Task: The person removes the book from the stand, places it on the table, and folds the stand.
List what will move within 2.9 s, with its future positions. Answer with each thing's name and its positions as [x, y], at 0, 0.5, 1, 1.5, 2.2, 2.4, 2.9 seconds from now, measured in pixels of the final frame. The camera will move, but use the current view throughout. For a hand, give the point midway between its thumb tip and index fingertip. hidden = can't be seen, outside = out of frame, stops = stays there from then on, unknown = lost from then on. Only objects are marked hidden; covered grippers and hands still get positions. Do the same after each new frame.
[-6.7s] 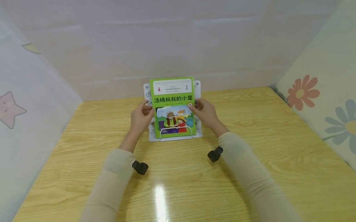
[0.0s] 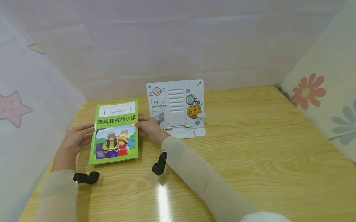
right hand: [137, 121] [140, 126] [140, 127] [140, 129] [140, 128] [140, 126] [140, 120]

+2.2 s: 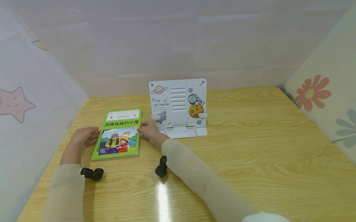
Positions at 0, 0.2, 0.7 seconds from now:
left hand: [99, 128] [97, 127] [96, 119]
right hand: [142, 126] [141, 125] [142, 118]

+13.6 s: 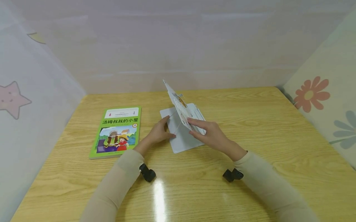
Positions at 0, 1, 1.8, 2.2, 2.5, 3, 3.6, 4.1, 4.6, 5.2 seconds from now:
white space-themed book stand: [184, 122] [186, 121] [191, 120] [193, 120] [193, 120] [191, 121] [186, 121] [183, 119] [181, 120] [178, 125]
right hand: [193, 128] [197, 125] [207, 121] [211, 120] [210, 120] [206, 122] [198, 125] [192, 130] [184, 137] [177, 145]

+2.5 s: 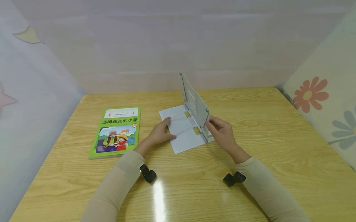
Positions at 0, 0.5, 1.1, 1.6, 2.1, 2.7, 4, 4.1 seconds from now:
white space-themed book stand: [192, 120] [190, 121] [185, 120] [182, 119] [180, 120] [178, 125] [176, 129] [176, 129]
left hand: [177, 127] [176, 127] [175, 124] [168, 103] [164, 113] [156, 126] [155, 135] [155, 135]
right hand: [210, 120] [205, 122] [197, 125] [191, 130] [183, 137] [176, 145] [211, 131] [211, 131]

